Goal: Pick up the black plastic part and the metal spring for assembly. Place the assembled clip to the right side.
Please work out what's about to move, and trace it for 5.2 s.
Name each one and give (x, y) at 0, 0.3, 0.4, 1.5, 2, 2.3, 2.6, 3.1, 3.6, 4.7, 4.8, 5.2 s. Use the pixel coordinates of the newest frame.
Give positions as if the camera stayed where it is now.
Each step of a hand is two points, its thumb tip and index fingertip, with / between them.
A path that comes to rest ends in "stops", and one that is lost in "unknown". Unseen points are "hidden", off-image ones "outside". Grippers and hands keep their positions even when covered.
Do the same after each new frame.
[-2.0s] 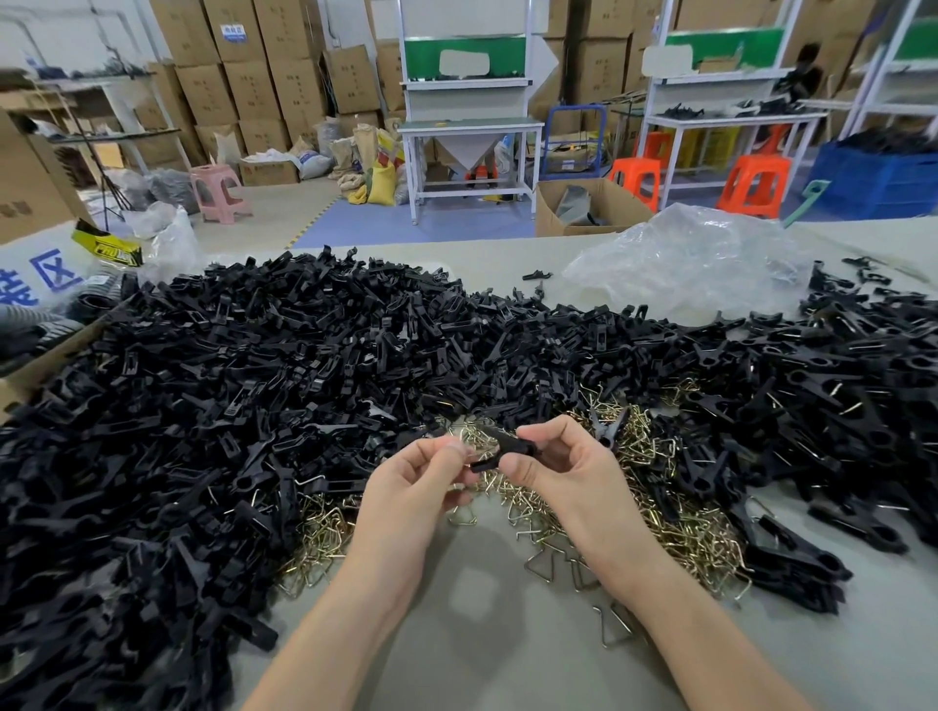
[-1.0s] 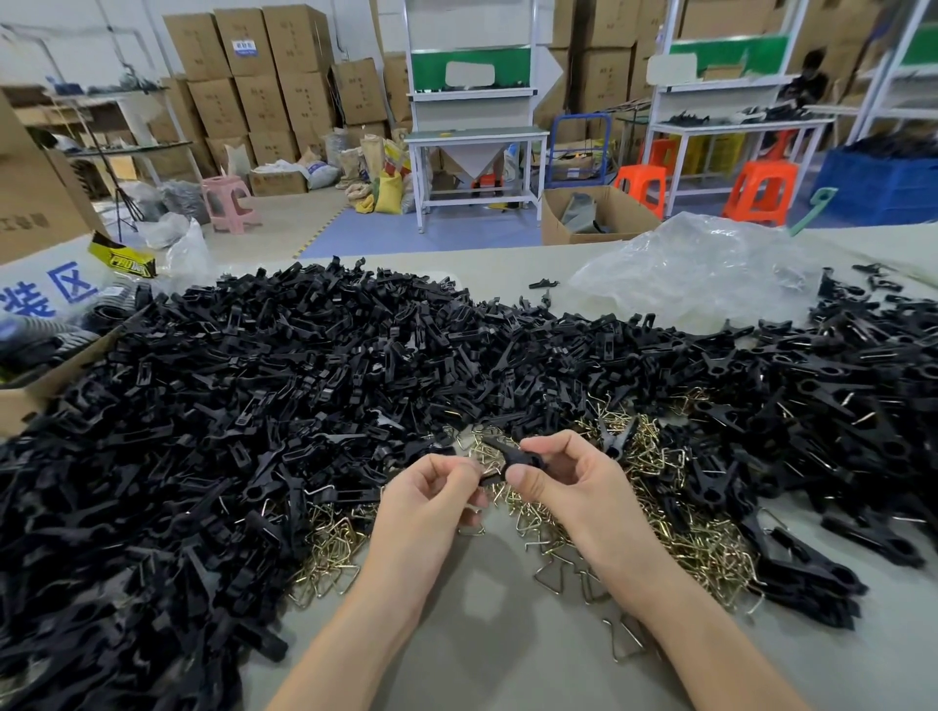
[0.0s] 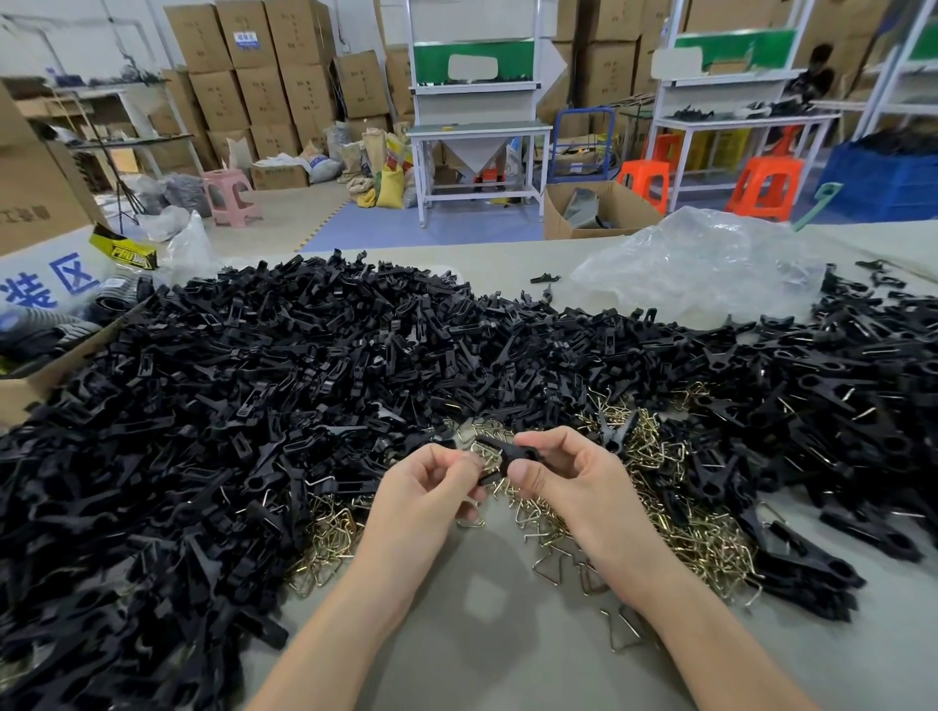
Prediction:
black plastic clip: (507, 456) (507, 455) (506, 456) (503, 459) (500, 472) (507, 482) (521, 482) (518, 486) (517, 483) hidden hidden hidden
left hand: (472, 459)/(483, 473) (472, 453)/(478, 472) (476, 454)/(485, 470) (500, 459)/(519, 461) (510, 476)/(510, 448) (517, 490)/(507, 460) (520, 501)/(535, 475) (504, 462)/(543, 472) (505, 460)/(541, 476) (441, 430)/(441, 382) (439, 421)/(442, 377) (387, 406)/(403, 385)
right hand: (502, 469)/(512, 441) (502, 468)/(512, 441) (501, 470)/(511, 443) (504, 470)/(500, 443) (504, 471)/(490, 445) (499, 487)/(499, 463) (498, 489)/(500, 458) (499, 487)/(478, 462) (498, 478)/(482, 461) (553, 437)/(537, 409) (535, 458)/(511, 430) (536, 461)/(511, 436)

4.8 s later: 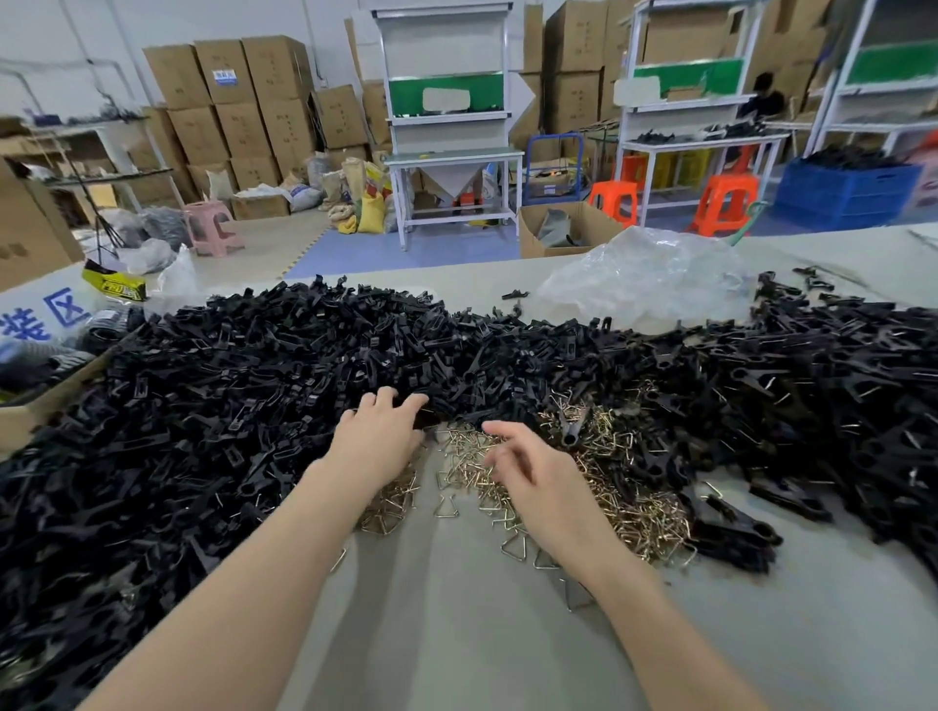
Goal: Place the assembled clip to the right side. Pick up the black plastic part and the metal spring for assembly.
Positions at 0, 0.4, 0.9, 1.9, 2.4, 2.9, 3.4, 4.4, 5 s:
black plastic clip half: hidden (383, 411) (389, 413) (446, 440) (462, 446) (470, 444) (444, 435) stops
black plastic clip half: hidden hidden hidden (491, 441) (483, 449) (486, 450) (458, 443) stops
left hand: (418, 426)/(419, 386) (370, 415)/(384, 395) (391, 411)/(406, 393) (450, 458)/(456, 427) (456, 462)/(457, 444) (471, 469)/(474, 448) (451, 459)/(452, 437) stops
right hand: (500, 450)/(478, 426) (502, 452)/(478, 432) (492, 446)/(478, 422) (482, 459)/(466, 433) (472, 465)/(456, 439) (477, 464)/(466, 441) (497, 440)/(485, 431) (503, 461)/(488, 456) (510, 442)/(499, 427)

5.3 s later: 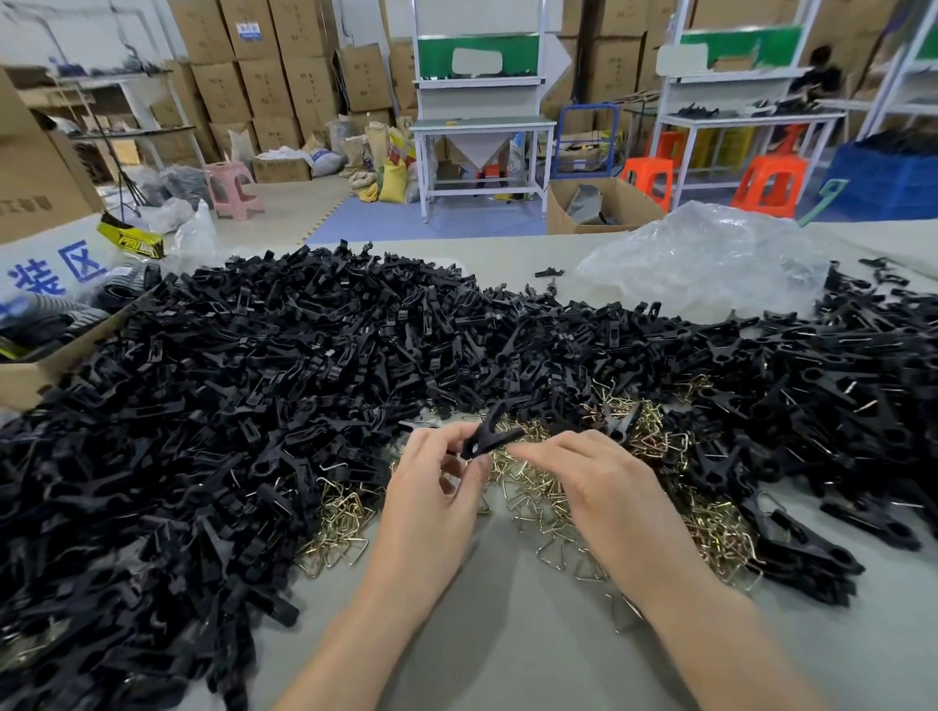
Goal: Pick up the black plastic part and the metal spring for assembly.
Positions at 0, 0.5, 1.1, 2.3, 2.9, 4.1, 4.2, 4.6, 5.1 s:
black plastic clip half: (484, 431) (514, 447) (524, 457) (535, 462) (534, 466) (531, 456) (531, 458) (528, 472) (532, 471)
black plastic clip half: (494, 441) (520, 467) (529, 476) (538, 482) (537, 485) (526, 479) (526, 480) (532, 491) (544, 514)
brass wire spring: (540, 440) (535, 455) (540, 465) (554, 473) (554, 475) (544, 469) (544, 472) (544, 478) hidden
left hand: (484, 457)/(490, 429) (500, 476)/(508, 443) (510, 485)/(521, 454) (518, 487)/(533, 454) (520, 493)/(530, 461) (524, 486)/(530, 454) (523, 487)/(533, 458) (519, 492)/(531, 465) (548, 511)/(562, 482)
right hand: (562, 487)/(507, 451) (541, 443)/(560, 403) (540, 449)/(563, 388) (565, 462)/(551, 413) (560, 464)/(545, 417) (561, 465)/(536, 410) (562, 466)/(537, 412) (553, 475)/(531, 425) (511, 479)/(472, 451)

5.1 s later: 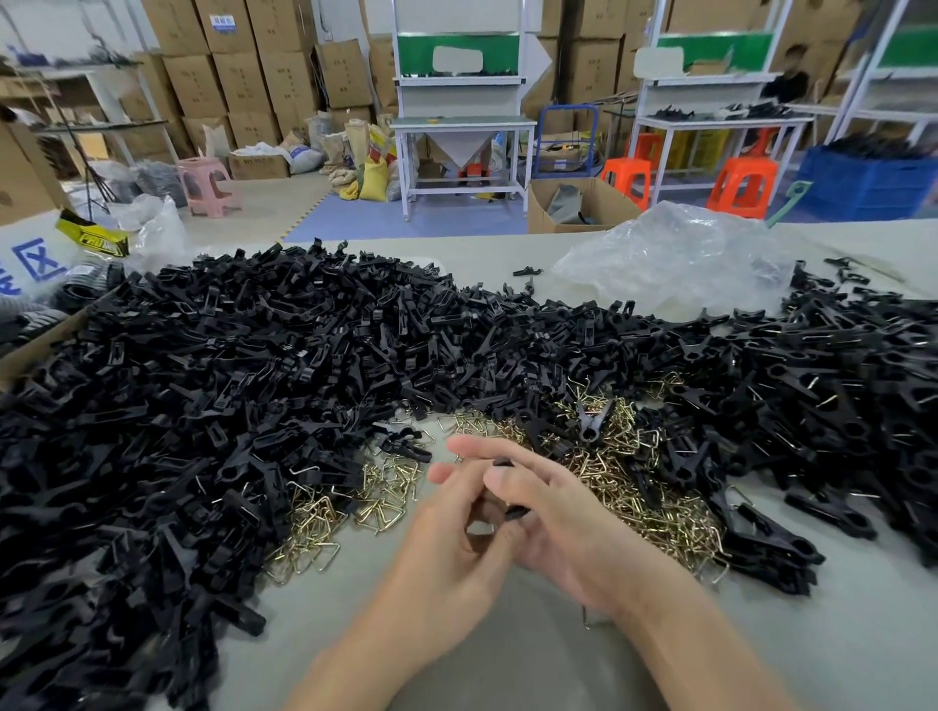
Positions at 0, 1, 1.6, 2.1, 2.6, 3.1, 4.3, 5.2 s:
black plastic clip half: (503, 469) (492, 497) (495, 459) (500, 463) (467, 487) (468, 480) (468, 486) (452, 498)
black plastic clip half: (514, 512) (489, 532) (478, 499) (469, 512) (461, 524) (460, 503) (459, 513) hidden
left hand: (520, 509)/(533, 479) (474, 535)/(519, 489) (510, 502)/(514, 442) (498, 512)/(488, 440) (498, 526)/(493, 474) (489, 465)/(465, 486) (502, 509)/(493, 461) (467, 436)/(477, 529)
right hand: (481, 477)/(443, 450) (475, 503)/(446, 468) (473, 448)/(448, 464) (472, 461)/(452, 466) (461, 503)/(433, 502) (472, 453)/(427, 475) (455, 498)/(435, 448) (449, 512)/(434, 474)

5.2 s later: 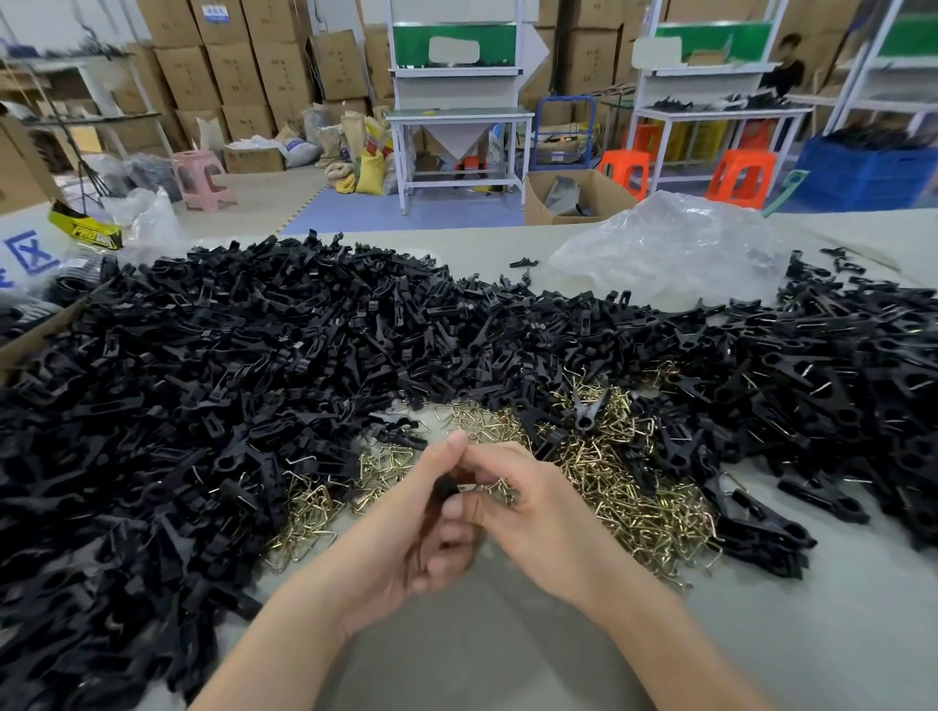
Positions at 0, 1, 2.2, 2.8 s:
black plastic clip half: (446, 485) (441, 503) (430, 469) (451, 487)
left hand: (461, 424)/(470, 516) (466, 468)/(463, 524) (476, 460)/(472, 504) (443, 434)/(493, 495)
right hand: (444, 500)/(428, 462) (455, 490)/(425, 480) (410, 529)/(414, 427) (424, 504)/(420, 456)

